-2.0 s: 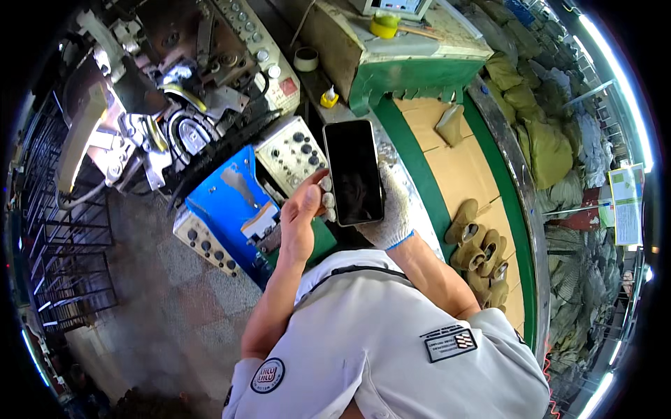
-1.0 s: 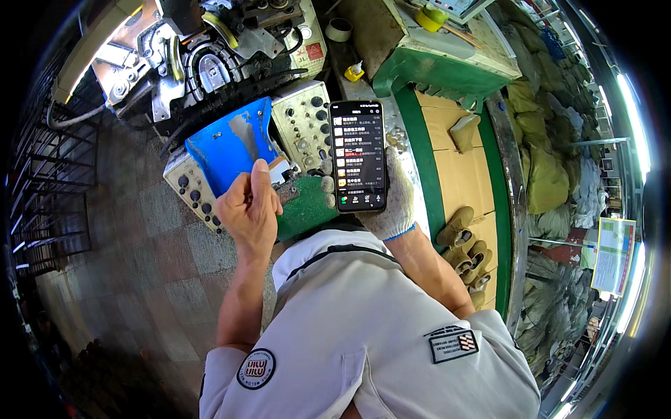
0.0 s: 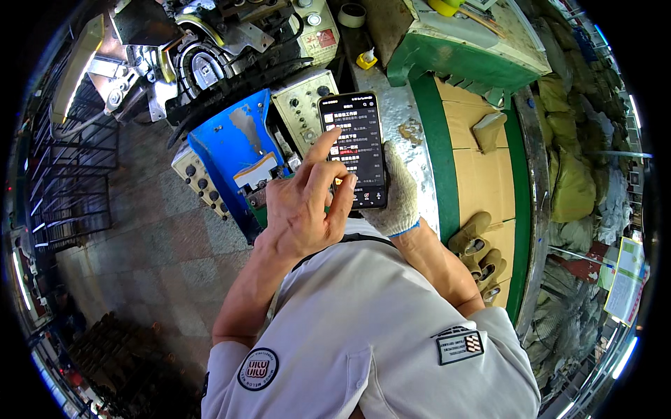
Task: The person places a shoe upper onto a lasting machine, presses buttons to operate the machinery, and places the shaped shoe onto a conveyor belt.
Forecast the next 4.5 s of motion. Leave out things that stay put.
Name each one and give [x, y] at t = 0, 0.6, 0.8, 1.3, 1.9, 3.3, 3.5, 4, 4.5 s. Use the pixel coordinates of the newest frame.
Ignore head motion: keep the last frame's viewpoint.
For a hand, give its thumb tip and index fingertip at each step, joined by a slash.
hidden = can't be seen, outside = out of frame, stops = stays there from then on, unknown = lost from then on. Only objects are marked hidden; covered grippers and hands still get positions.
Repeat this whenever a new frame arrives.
black smartphone: [354, 150] [356, 146] [355, 146] [353, 145] [353, 143] [327, 145] [326, 142] [329, 139] [334, 140]
left hand: [345, 178]/[338, 176] [339, 168]/[332, 164] [330, 171]/[324, 169] [324, 176]/[315, 174] [295, 183]/[287, 183] [206, 223]/[204, 215] [206, 206]/[209, 196] [267, 212]/[273, 202] [305, 225]/[304, 224]
right hand: [393, 142]/[352, 138] [395, 138]/[353, 134] [394, 136]/[351, 134] [392, 135]/[347, 133] [395, 132]/[341, 130] [368, 125]/[309, 128] [368, 124]/[311, 124] [374, 122]/[316, 124] [376, 125]/[324, 124]

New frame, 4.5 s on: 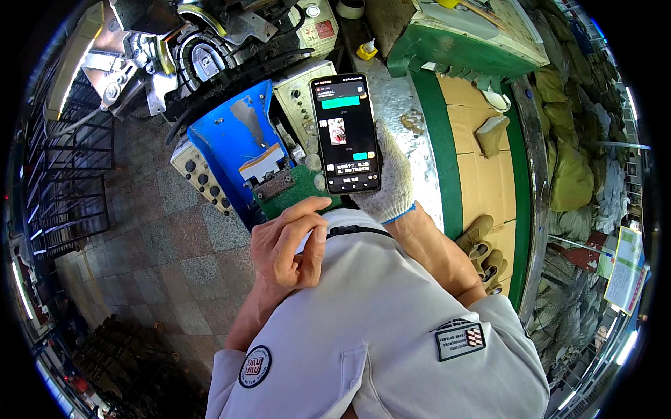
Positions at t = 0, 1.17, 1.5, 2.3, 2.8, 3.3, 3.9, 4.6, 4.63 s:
left hand: [322, 222]/[320, 220] [348, 227]/[345, 223] [356, 233]/[355, 224] [373, 238]/[365, 221] [340, 214]/[330, 206] [338, 187]/[327, 182] [308, 165]/[301, 156] [331, 147]/[316, 134] [330, 147]/[315, 134]

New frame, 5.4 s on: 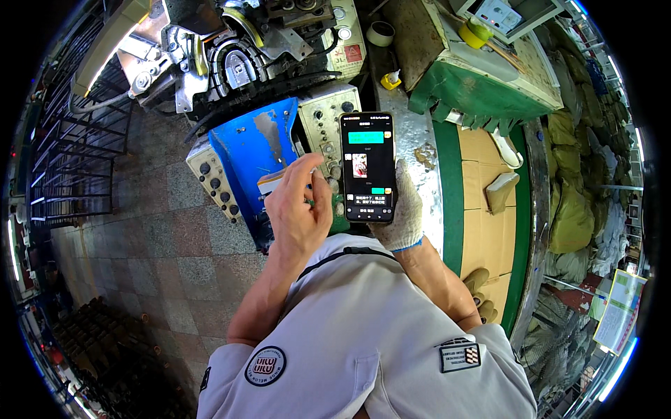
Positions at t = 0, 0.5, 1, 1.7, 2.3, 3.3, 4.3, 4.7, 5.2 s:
black smartphone: [368, 168] [369, 166] [366, 161] [360, 162] [345, 167] [349, 163] [421, 105] [498, 31] [504, 62]
left hand: [322, 172]/[320, 161] [303, 175]/[311, 155] [365, 241]/[364, 240] [361, 252]/[356, 249] [341, 228]/[337, 224] [341, 225]/[335, 222] [292, 159]/[290, 152] [292, 168]/[285, 157] [378, 87]/[365, 68]
right hand: [408, 159]/[356, 154] [411, 155]/[354, 151] [408, 154]/[353, 147] [402, 156]/[352, 147] [386, 160]/[340, 153] [386, 155]/[338, 151] [436, 110]/[424, 109] [507, 41]/[501, 38] [512, 71]/[504, 72]

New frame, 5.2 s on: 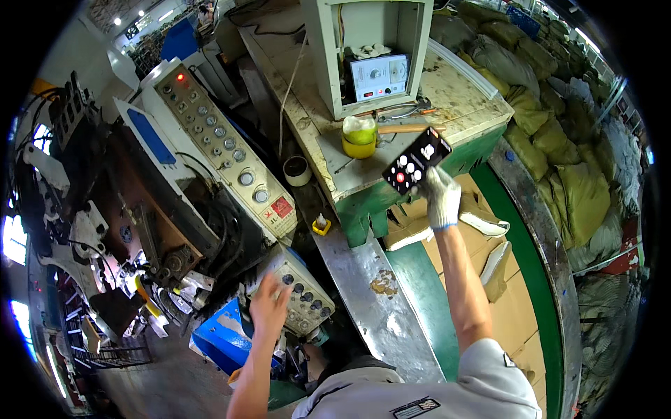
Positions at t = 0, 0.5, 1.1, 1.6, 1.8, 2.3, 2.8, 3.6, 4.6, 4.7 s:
black smartphone: [416, 160] [460, 247] [427, 188] [371, 89] [360, 108] [363, 109] [361, 115] [360, 113] stops
small green cup with white contents: [360, 129] [359, 124] [351, 115] [302, 125] [304, 119] [324, 118] [324, 120] [328, 118] [321, 121] [321, 121]
left hand: [286, 288]/[270, 271] [370, 134]/[334, 109] [360, 126]/[335, 99] [313, 135]/[283, 111] [316, 130]/[288, 108] [333, 128]/[309, 105] [332, 133]/[309, 106] [334, 132]/[309, 100] [261, 368]/[259, 364] [268, 370]/[265, 366]
right hand: [429, 167]/[421, 173] [467, 257]/[458, 255] [441, 199]/[432, 200] [383, 94]/[378, 95] [372, 107]/[369, 108] [376, 113]/[378, 112] [376, 120]/[380, 117] [379, 128]/[383, 116] [461, 255]/[459, 262] [466, 238]/[462, 247]

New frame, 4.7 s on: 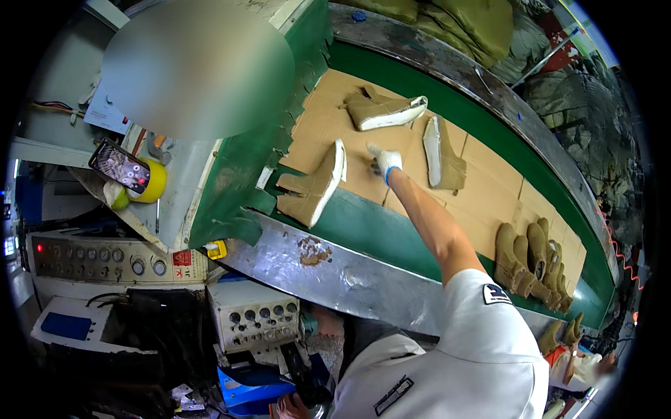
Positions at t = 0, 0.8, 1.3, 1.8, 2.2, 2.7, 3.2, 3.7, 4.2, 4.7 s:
tan suede boot: [382, 110] [361, 197] [256, 403] outside outside outside outside outside outside outside
left hand: [293, 397]/[289, 396] [288, 381]/[284, 380] [220, 392]/[218, 387] outside outside/[215, 413] [221, 416]/[222, 399] outside/[225, 404] [221, 416]/[228, 399] [223, 417]/[224, 398] outside
right hand: [368, 144]/[373, 154] [375, 198]/[349, 193] [261, 376]/[256, 374] [241, 393]/[242, 390] [213, 408]/[212, 400] [207, 400]/[210, 397] [204, 408]/[198, 394] [211, 395]/[215, 393] [213, 399]/[217, 390] [295, 319]/[298, 315]

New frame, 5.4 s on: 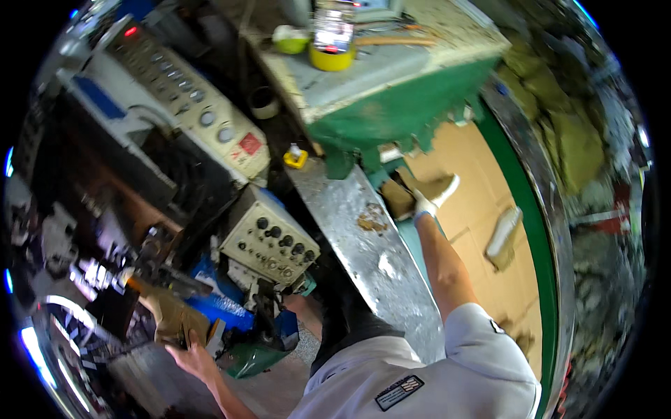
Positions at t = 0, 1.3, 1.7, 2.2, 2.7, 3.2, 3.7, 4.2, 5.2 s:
tan suede boot: [173, 314] [173, 314] [173, 314] [211, 314] [237, 313] [256, 312] [243, 313] [208, 395] [479, 250]
tan suede boot: [417, 195] [191, 321] [173, 308] [171, 294] [175, 291] [184, 298] [184, 298] [184, 298] [179, 293]
left hand: [189, 331]/[169, 327] [179, 323]/[171, 306] [165, 294]/[161, 284] [173, 292]/[191, 281] [178, 294]/[196, 283] [278, 316]/[272, 317] [265, 325]/[262, 329] [231, 408]/[225, 401] [194, 306]/[185, 299]
right hand: [412, 190]/[439, 184] [207, 290]/[206, 280] [178, 273]/[181, 259] [180, 266]/[185, 260] [188, 268]/[192, 265] [272, 278]/[278, 262] [266, 283]/[268, 265] [246, 365]/[244, 329] [490, 250]/[484, 252]

